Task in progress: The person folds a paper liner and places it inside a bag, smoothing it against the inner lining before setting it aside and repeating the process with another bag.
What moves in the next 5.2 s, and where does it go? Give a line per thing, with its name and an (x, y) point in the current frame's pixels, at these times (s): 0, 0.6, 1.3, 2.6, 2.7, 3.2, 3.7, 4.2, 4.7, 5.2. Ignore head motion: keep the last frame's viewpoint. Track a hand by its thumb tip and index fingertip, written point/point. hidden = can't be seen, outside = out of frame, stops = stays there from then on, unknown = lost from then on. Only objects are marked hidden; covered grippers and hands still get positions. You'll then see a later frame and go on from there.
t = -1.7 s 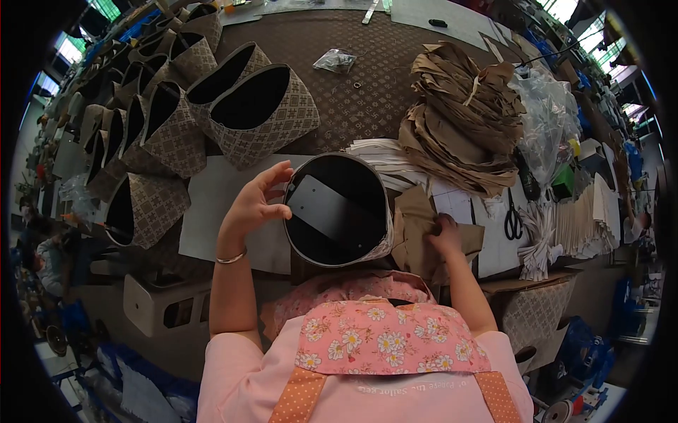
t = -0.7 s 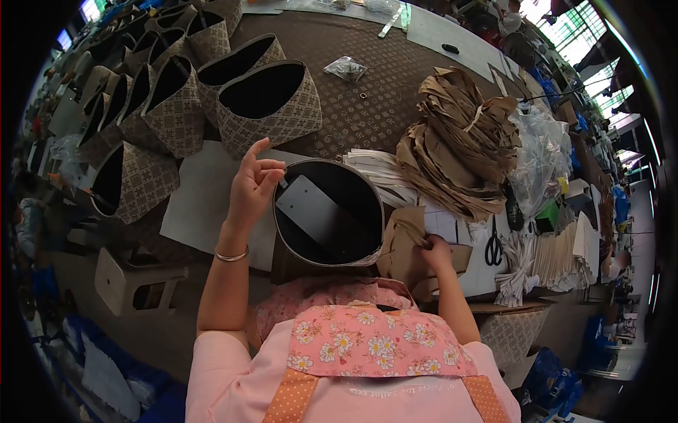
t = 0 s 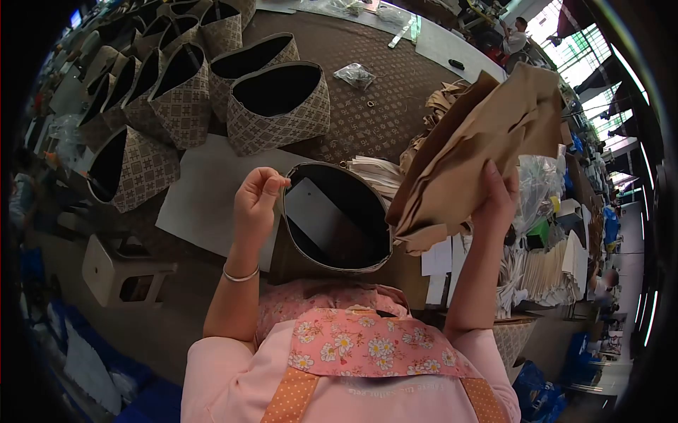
beige patterned bag: (336, 218) (318, 223) (339, 225) (348, 235) (355, 226) (340, 220) (338, 220) (339, 221) (343, 219) (345, 219)
brown bag liner: (475, 157) (412, 150) (335, 227) (337, 220) (342, 219) (341, 230) (331, 221) (331, 223) (339, 216) (339, 218)
left hand: (276, 174)/(280, 182) (272, 185)/(278, 194) (314, 221)/(304, 212) (298, 211)/(303, 185) (317, 207)/(325, 183) (309, 214)/(309, 203) (291, 188)/(286, 188) (293, 188)/(289, 190) (308, 179)/(312, 167) (313, 176)/(318, 165)
right hand: (488, 166)/(493, 151) (397, 208)/(427, 182) (318, 224)/(315, 220) (355, 213)/(361, 197) (335, 217)/(343, 194) (326, 208)/(323, 203) (304, 178)/(306, 168) (306, 180)/(306, 171) (329, 173)/(330, 162) (329, 170)/(329, 165)

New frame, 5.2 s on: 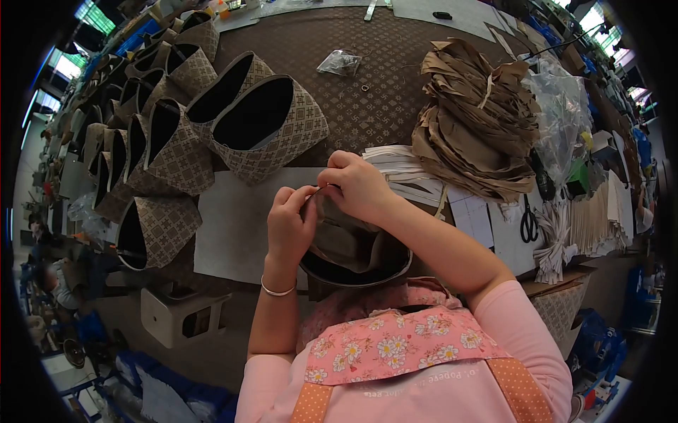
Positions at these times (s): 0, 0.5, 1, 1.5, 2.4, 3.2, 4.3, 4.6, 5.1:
beige patterned bag: (356, 237) (350, 239) (350, 238) (352, 236) (404, 227) (398, 244) (404, 255) stops
brown bag liner: (350, 237) (343, 244) (342, 243) (345, 244) (397, 222) (392, 247) (391, 250) (398, 252) (405, 241)
left hand: (312, 201)/(313, 189) (302, 226)/(294, 208) (299, 236)/(299, 219) (301, 239)/(305, 222) (307, 217)/(300, 194) (336, 258)/(339, 221) (384, 258)/(350, 248) (388, 250)/(362, 247) (360, 249)/(365, 239)
right hand: (326, 190)/(325, 184) (307, 218)/(299, 211) (311, 222)/(302, 221) (309, 230)/(301, 228) (421, 252)/(420, 231) (444, 283)/(435, 248) (385, 233)/(377, 228) (383, 251)/(376, 248) (383, 248)/(376, 244)

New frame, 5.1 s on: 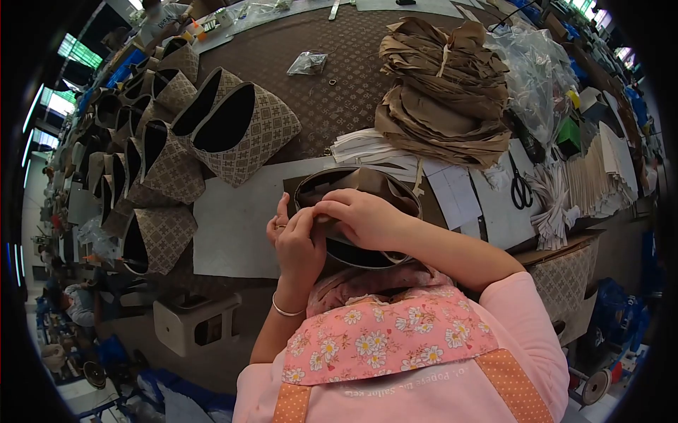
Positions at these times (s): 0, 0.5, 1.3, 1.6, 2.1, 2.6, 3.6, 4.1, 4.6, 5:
beige patterned bag: (358, 219) (356, 219) (359, 218) (360, 219) (362, 216) (358, 217) (329, 231) (326, 219) stops
brown bag liner: (358, 208) (354, 217) (357, 217) (355, 220) (352, 223) (348, 223) (328, 223) (329, 209) stops
left hand: (317, 222)/(320, 211) (309, 214)/(302, 214) (305, 206)/(299, 209) (303, 205)/(296, 205) (307, 201)/(309, 191) (310, 201)/(310, 195) (270, 205)/(269, 200) (265, 181)/(272, 174) (270, 177)/(279, 170) (271, 178)/(281, 171)
right hand: (334, 216)/(323, 211) (319, 208)/(312, 200) unknown

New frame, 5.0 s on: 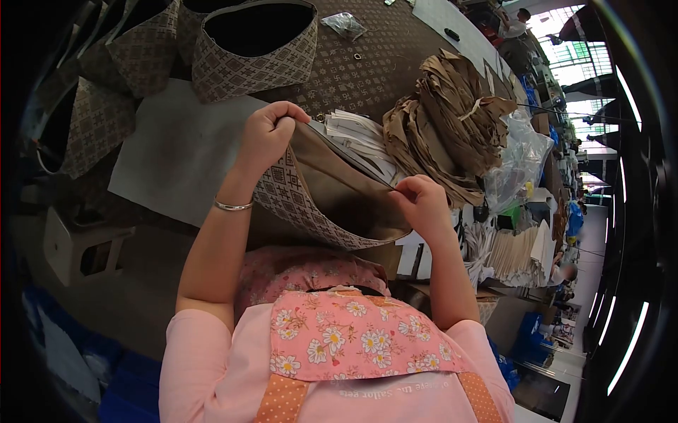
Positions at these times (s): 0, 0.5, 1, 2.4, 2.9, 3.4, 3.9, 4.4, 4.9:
beige patterned bag: (328, 192) (326, 193) (320, 192) (322, 191) (325, 192) (324, 192) (323, 194) (329, 194) (375, 191)
brown bag liner: (341, 188) (338, 189) (333, 188) (336, 191) (337, 192) (334, 193) (333, 195) (335, 196) (417, 204)
left hand: (288, 120)/(305, 120) (285, 124)/(301, 124) (290, 122)/(305, 122) (287, 131)/(302, 126) (293, 137)/(306, 127) (298, 137)/(307, 128) (308, 136)/(307, 131) (304, 137)/(308, 130) (377, 264)/(385, 256)
right hand: (394, 195)/(399, 192) (369, 179)/(369, 174) (347, 159)/(349, 157) (345, 162)/(345, 151) (351, 164)/(352, 161) (340, 154)/(343, 149) (330, 153)/(332, 148) (347, 164)/(342, 159) (433, 150)/(425, 144)

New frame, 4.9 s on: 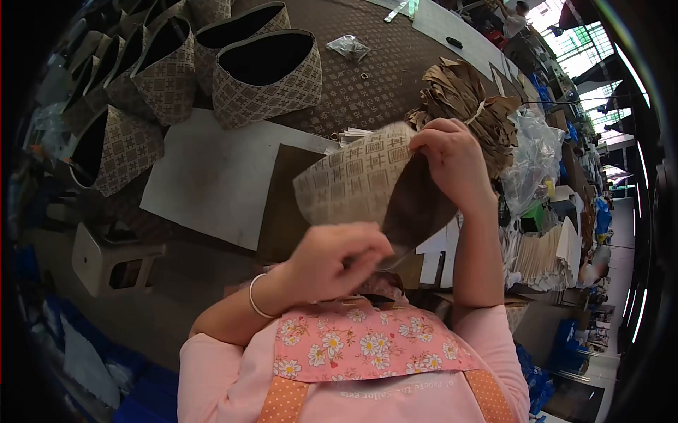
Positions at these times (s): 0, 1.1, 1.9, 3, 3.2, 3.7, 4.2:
beige patterned bag: (376, 192) (368, 207) (371, 204) (370, 213) stops
brown bag liner: (416, 201) (390, 194) (391, 184) (372, 208) (372, 210) (374, 208) (386, 208)
left hand: (376, 256)/(383, 247) (351, 171)/(361, 162) (343, 160)/(342, 159) (409, 209)/(411, 209) (401, 224)/(405, 220) (395, 223)/(393, 221) (390, 189)/(392, 189)
right hand: (426, 150)/(417, 145) (407, 251)/(402, 244) (374, 227)/(378, 205) (430, 241)/(437, 232) (430, 242)/(438, 234) (437, 241)/(442, 239) (440, 225)/(444, 223)

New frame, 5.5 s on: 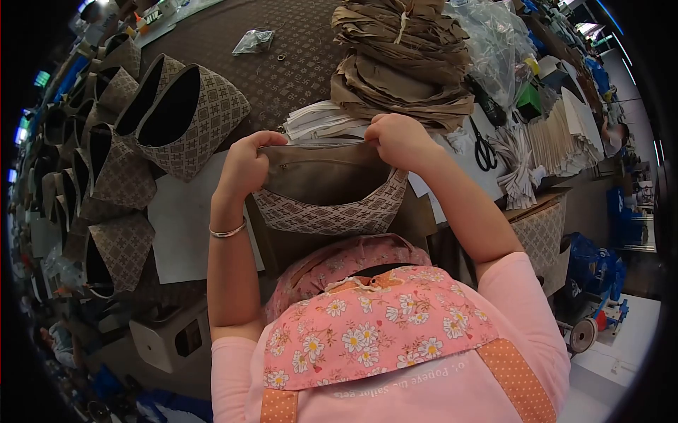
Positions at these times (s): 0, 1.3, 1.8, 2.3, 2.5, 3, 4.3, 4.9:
beige patterned bag: (328, 188) (334, 188) (335, 187) (333, 190) (333, 191) (336, 210) (534, 305) (523, 310)
brown bag liner: (324, 174) (328, 184) (328, 187) (324, 193) (325, 186) (316, 206) (506, 300) (494, 306)
left hand: (258, 158)/(280, 144) (288, 160)/(288, 147) (294, 159)/(287, 149) (287, 156)/(286, 151) (278, 152)/(284, 145) (253, 191)/(256, 178) (294, 190)/(296, 180) (197, 127)/(185, 106)
right hand: (376, 145)/(370, 140) (322, 155)/(319, 150) (312, 159)/(309, 152) (304, 160)/(301, 155) (333, 158)/(333, 156) (380, 229)/(381, 211) (502, 321)/(490, 317) (454, 257)/(459, 271)

